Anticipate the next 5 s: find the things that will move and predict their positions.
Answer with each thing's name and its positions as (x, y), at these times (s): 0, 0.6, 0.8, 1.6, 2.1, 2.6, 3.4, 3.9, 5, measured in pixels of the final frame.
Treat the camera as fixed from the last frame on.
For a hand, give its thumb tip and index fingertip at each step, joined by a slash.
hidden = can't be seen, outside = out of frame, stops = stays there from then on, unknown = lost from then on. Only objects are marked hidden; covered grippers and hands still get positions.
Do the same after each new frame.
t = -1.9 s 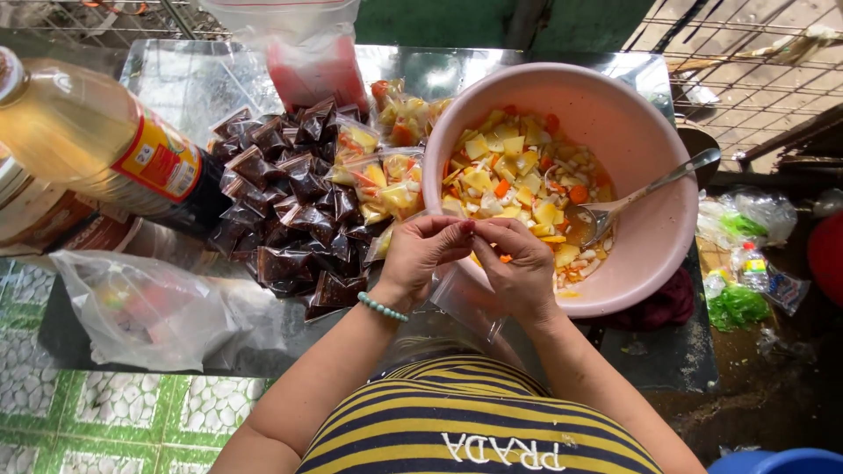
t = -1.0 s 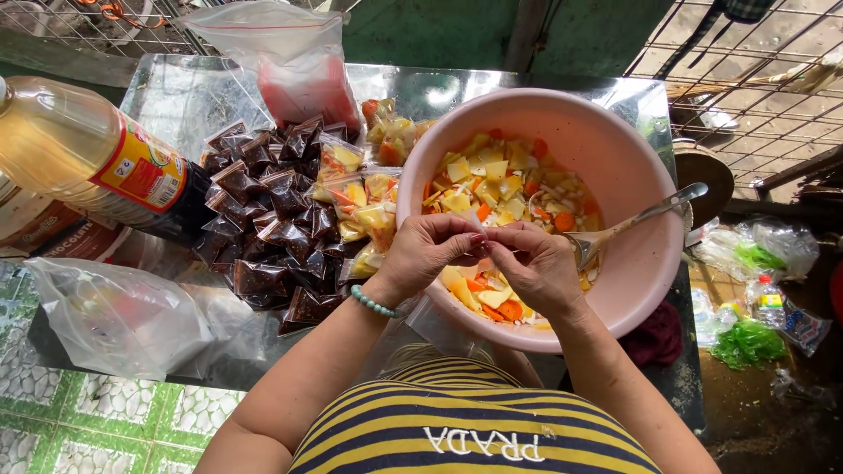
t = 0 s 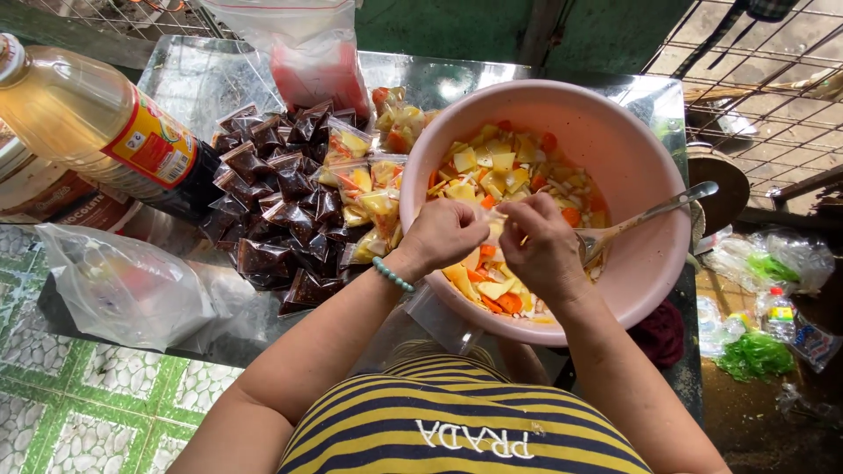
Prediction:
large metal spoon: (635, 221) (635, 221) (631, 210) (581, 146) (629, 181) (615, 175) (590, 193) (623, 207) (616, 174)
small clear zip bag: (494, 226) (498, 223) (481, 212) (490, 213) (489, 207) (512, 196) (491, 206) (494, 213) (512, 207)
left hand: (483, 223)/(475, 239) (488, 247)/(482, 239) (474, 228)/(467, 222) (488, 226)/(479, 219) (488, 219)/(479, 213) (506, 198)/(501, 196) (493, 206)/(485, 200) (490, 225)/(484, 213) (516, 188)/(523, 180)
right hand: (499, 229)/(501, 204) (544, 212)/(542, 199) (672, 162)/(710, 165) (587, 155)/(594, 147) (650, 162)/(635, 177) (637, 168)/(623, 170) (594, 192)/(595, 190) (622, 192)/(617, 197) (615, 165)/(617, 167)

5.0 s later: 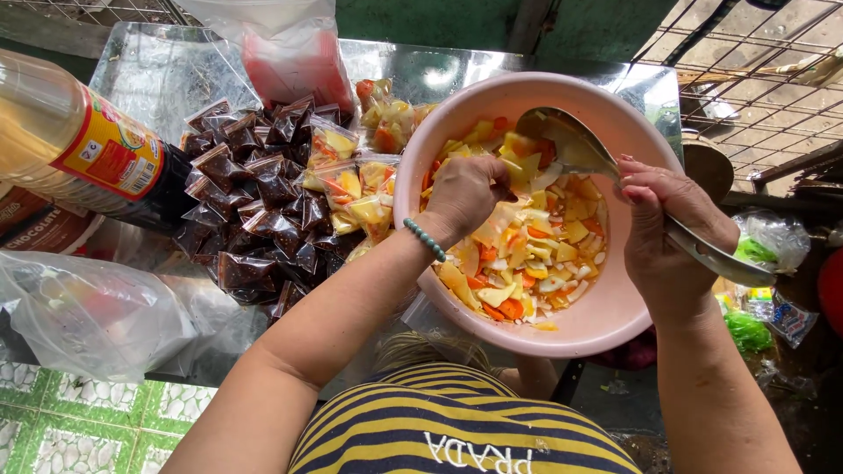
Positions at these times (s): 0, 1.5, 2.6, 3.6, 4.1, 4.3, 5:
large metal spoon: (630, 191) (673, 202) (641, 275) stops
small clear zip bag: (507, 211) (513, 216) (514, 212) (524, 216) (498, 234) (494, 245) (490, 228)
left hand: (511, 190)/(519, 181) (509, 212)/(506, 204) (511, 222)/(501, 218) (496, 178)/(507, 186) (481, 206)/(489, 208) (484, 224)/(491, 219) (472, 225)/(476, 219)
right hand: (627, 179)/(628, 178) (719, 181)/(698, 189) (736, 238)/(763, 242) (542, 227)/(544, 221) (529, 237)/(528, 218) (535, 247)/(513, 222) (526, 242)/(536, 239)

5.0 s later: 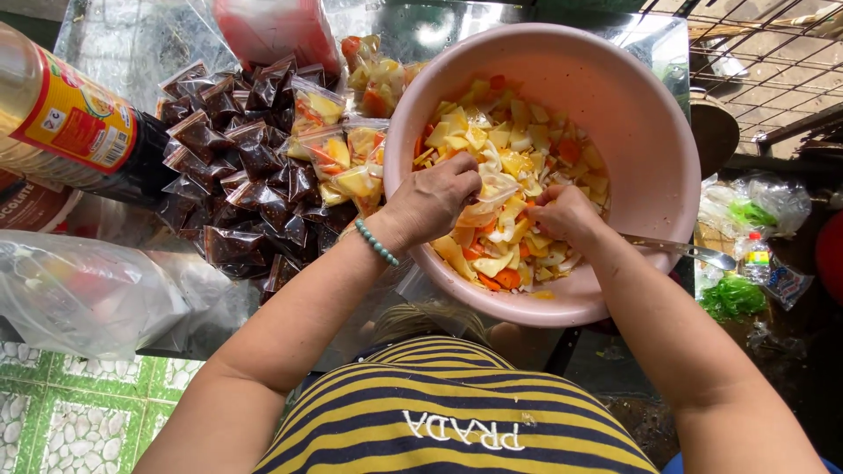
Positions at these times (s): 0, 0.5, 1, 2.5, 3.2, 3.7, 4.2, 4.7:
small clear zip bag: (487, 200) (490, 202) (482, 214) (474, 221) (473, 219) (483, 225) stops
left hand: (468, 197)/(473, 191) (471, 200)/(470, 197) (475, 204)/(469, 197) (463, 201)/(463, 198) (476, 216)/(472, 187) (474, 215)/(472, 210) (460, 209)/(464, 208) (474, 205)/(467, 203)
right hand: (524, 213)/(534, 210) (533, 199)/(540, 192) (501, 194)/(492, 187) (497, 220)/(489, 201) (498, 222)/(490, 210) (506, 213)/(506, 201) (495, 216)/(493, 196) (492, 211)/(491, 201)

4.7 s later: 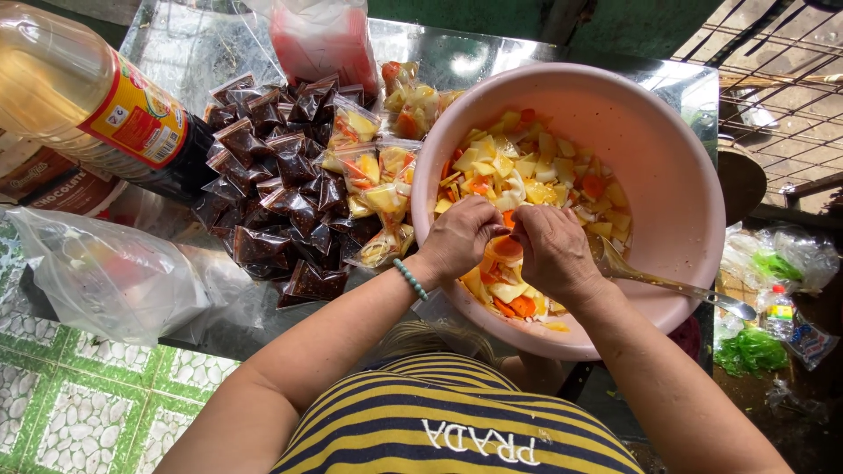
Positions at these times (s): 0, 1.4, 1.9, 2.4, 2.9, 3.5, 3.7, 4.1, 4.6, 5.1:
small clear zip bag: (506, 249) (517, 268) (509, 259) (474, 189) (375, 167) stops
small clear zip bag: hidden hidden hidden hidden hidden (423, 283) (406, 236) (437, 222) (450, 211) (463, 213)
left hand: (501, 226)/(495, 224) (515, 243)/(513, 222) (506, 233)/(493, 236) (446, 162)/(444, 170) (403, 251)/(401, 253) (422, 275)/(427, 274) (401, 229)/(397, 234) (439, 221)/(451, 216) (459, 219)/(466, 215) (470, 224)/(465, 220)
right hand: (518, 233)/(519, 223) (534, 246)/(540, 235) (533, 249)/(547, 244) (546, 229)/(553, 217) (560, 245)/(570, 234) (527, 253)/(535, 239) (510, 244)/(513, 228) (449, 232)/(449, 207) (476, 232)/(466, 214) (477, 231)/(467, 221)

